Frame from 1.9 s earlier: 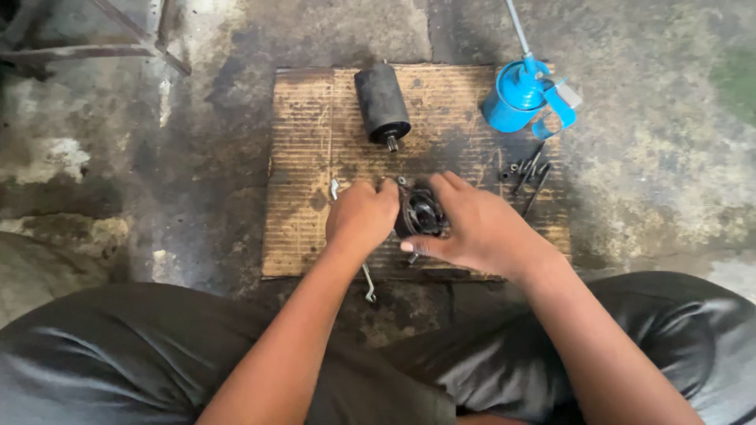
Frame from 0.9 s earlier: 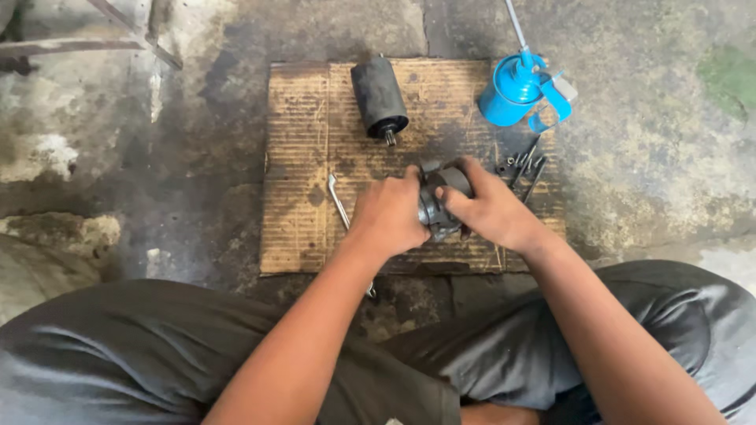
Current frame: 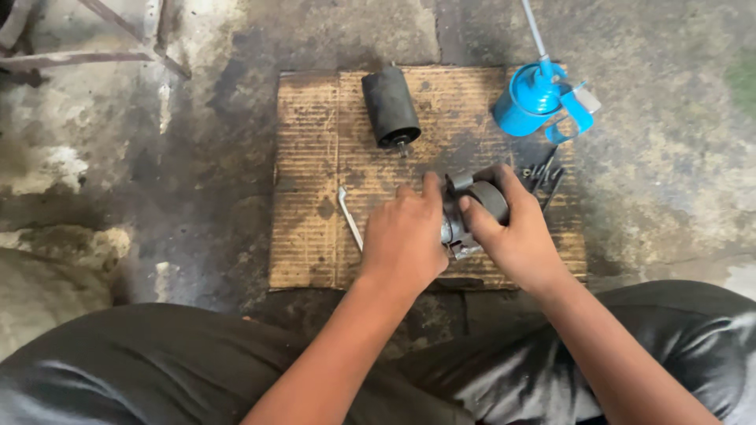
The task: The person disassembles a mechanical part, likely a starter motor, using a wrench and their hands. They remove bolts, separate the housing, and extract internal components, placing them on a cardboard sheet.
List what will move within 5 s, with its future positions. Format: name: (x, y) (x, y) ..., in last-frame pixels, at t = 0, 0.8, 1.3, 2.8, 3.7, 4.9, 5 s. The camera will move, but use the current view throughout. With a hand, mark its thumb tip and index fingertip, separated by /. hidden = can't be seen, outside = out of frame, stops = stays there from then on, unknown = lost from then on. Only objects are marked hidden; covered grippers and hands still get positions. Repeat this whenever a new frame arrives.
dark grey starter drive housing: (451, 222) (431, 206) (417, 199) (377, 201) (373, 197) (387, 181) (383, 177)
round metal gear cover: (484, 205) (475, 210) (468, 193) (420, 211) (410, 194) (441, 165) (450, 170)
silver combination wrench: (356, 231) (356, 231) (356, 231) (490, 233) (462, 231) (442, 232) (440, 232)
left hand: (425, 244)/(424, 185) (440, 242)/(418, 187) (398, 163)/(395, 172) (354, 161)/(365, 167) (336, 155)/(350, 162) (335, 145)/(357, 153) (322, 139)/(344, 145)
right hand: (465, 203)/(472, 184) (491, 163)/(461, 188) (474, 184)/(457, 203) (526, 233)/(542, 237) (498, 261)/(508, 280) (424, 227)/(428, 229) (452, 219)/(446, 224)

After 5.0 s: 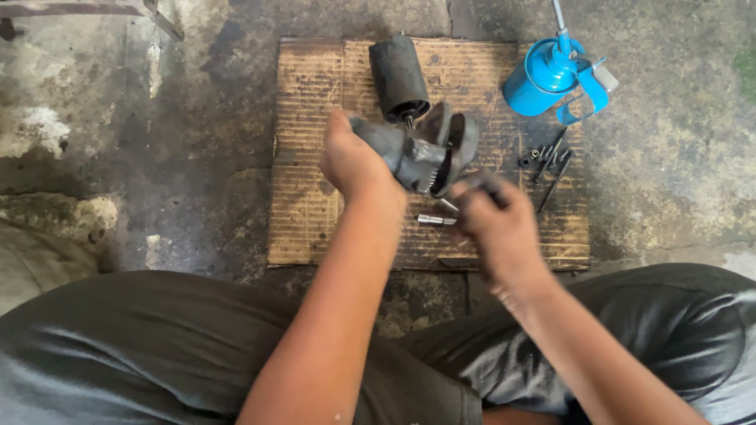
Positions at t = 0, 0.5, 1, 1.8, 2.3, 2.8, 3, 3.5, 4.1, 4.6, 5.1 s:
dark grey starter drive housing: (393, 150) (341, 124) (357, 152) (356, 169) (346, 156) (331, 169) stops
round metal gear cover: (458, 148) (482, 194) (494, 195) (527, 169) (504, 168) (507, 178) stops
pinion and clutch gear assembly: (435, 177) (449, 183) (449, 183) (449, 183) (449, 183) (449, 183) (455, 177) (428, 157) (431, 159) stops
silver combination wrench: (450, 205) (410, 279) (410, 315) stops
small metal washer: hidden hidden hidden (473, 225) (473, 225) (473, 225) (473, 225) (473, 225) (473, 225) (473, 225) (434, 233)
left hand: (334, 108)/(356, 116) (275, 87)/(302, 81) (305, 108)/(320, 128) (303, 129)/(302, 148) (312, 141)/(295, 145) (410, 174)/(404, 145) (457, 200)/(441, 160) (418, 154)/(405, 134) (418, 151)/(405, 128) stops
right hand: (462, 193)/(455, 199) (518, 174)/(504, 186) (535, 181)/(525, 196) (574, 158)/(558, 163) (541, 174)/(544, 173) (517, 198)/(520, 186) (465, 233)/(464, 199) (456, 215)/(462, 191) (469, 216)/(436, 191) (471, 227)/(453, 196) (455, 232)/(437, 207)

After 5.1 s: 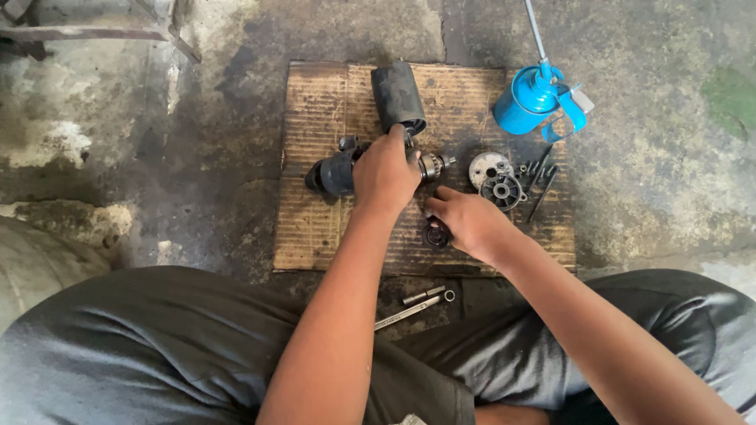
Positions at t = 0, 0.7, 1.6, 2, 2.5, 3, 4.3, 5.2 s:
round metal gear cover: (496, 181) (496, 181) (496, 181) (496, 181) (496, 181) (490, 176) (524, 154) (524, 154)
pinion and clutch gear assembly: (430, 166) (429, 165) (429, 167) (430, 167) (428, 169) (426, 167) (439, 184) (474, 137)
small metal washer: (432, 220) (447, 222) (448, 216) (450, 228) hidden hidden hidden hidden
left hand: (417, 153)/(400, 140) (418, 153)/(400, 136) (416, 153)/(399, 138) (418, 155)/(399, 138) (416, 155)/(399, 138) (409, 160)/(399, 135) (436, 152)/(425, 181) (474, 148)/(458, 112)
right hand: (450, 233)/(433, 210) (456, 227)/(437, 209) (473, 234)/(448, 208) (465, 243)/(447, 202) (558, 174)/(556, 157) (479, 210)/(502, 145) (469, 156)/(463, 148) (509, 131)/(494, 139)

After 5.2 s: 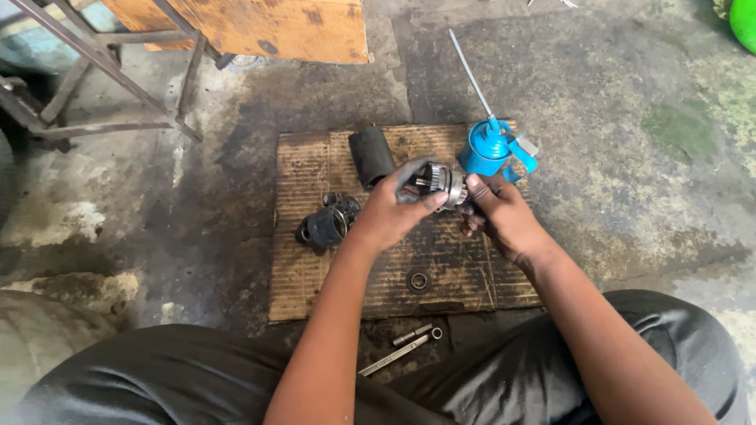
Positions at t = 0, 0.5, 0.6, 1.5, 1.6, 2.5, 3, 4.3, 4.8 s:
left hand: (441, 196)/(427, 166) (428, 173)/(416, 190) (421, 168)/(414, 192) (435, 173)/(425, 182) (437, 173)/(424, 179) (433, 173)/(419, 177) (432, 170)/(418, 175) (427, 166)/(416, 172) (425, 166)/(419, 169)
right hand: (472, 178)/(462, 186) (460, 186)/(448, 184) (458, 185)/(449, 176) (448, 187)/(446, 172) (460, 174)/(446, 193) (456, 171)/(447, 186) (468, 165)/(439, 183) (467, 173)/(456, 158) (470, 166)/(454, 157)

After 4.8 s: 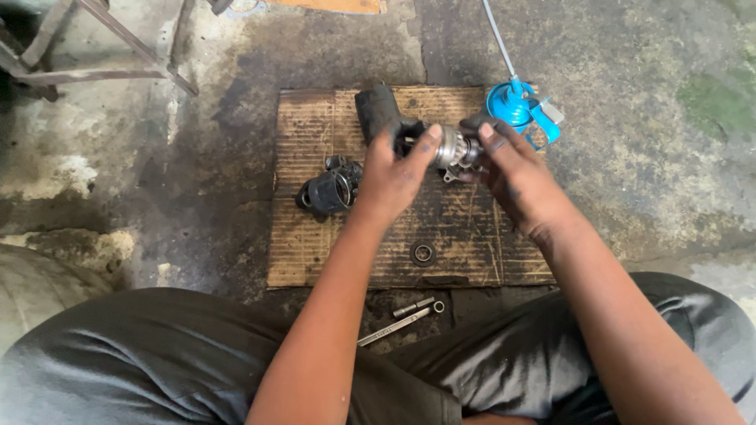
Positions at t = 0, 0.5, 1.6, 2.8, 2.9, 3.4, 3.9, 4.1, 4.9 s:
pinion and clutch gear assembly: (449, 148) (447, 144) (453, 152) (453, 154) (456, 149) (465, 166) (454, 151) (453, 147) (462, 157)
left hand: (437, 131)/(430, 134) (429, 126)/(428, 131) (441, 132)/(430, 141) (457, 148)/(442, 141) (453, 142)/(440, 139) (467, 156)/(451, 144) (460, 151)/(448, 139) stops
right hand: (487, 132)/(470, 123) (487, 137)/(469, 132) (479, 147)/(468, 137) (470, 159)/(460, 143) (456, 174)/(458, 142) (483, 144)/(457, 162) (470, 162)/(461, 146) (474, 156)/(466, 140) (495, 129)/(464, 134)

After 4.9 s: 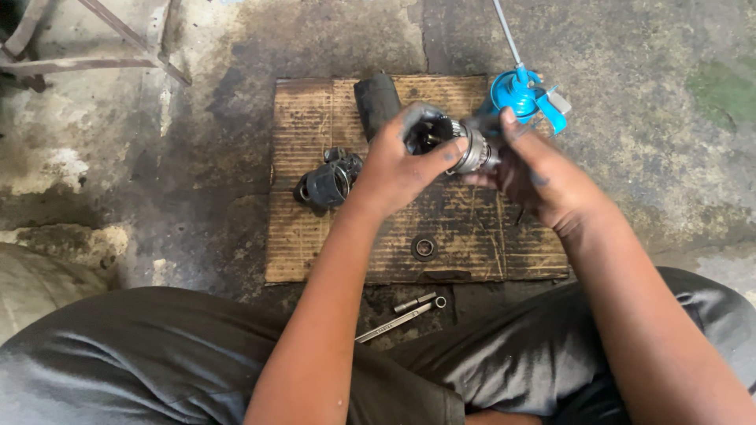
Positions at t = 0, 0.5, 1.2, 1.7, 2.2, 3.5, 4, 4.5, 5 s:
left hand: (465, 144)/(450, 127) (462, 143)/(447, 127) (461, 151)/(445, 133) (458, 150)/(441, 136) (462, 158)/(444, 139) (453, 129)/(440, 137) (459, 141)/(453, 108) (449, 124)/(441, 121) (448, 119)/(438, 127)
right hand: (500, 118)/(468, 124) (486, 131)/(462, 126) (499, 141)/(494, 95) (498, 121)/(491, 90) (482, 132)/(475, 104) (479, 136)/(459, 144) (507, 121)/(481, 128) (468, 172)/(477, 132) (466, 177)/(486, 127)

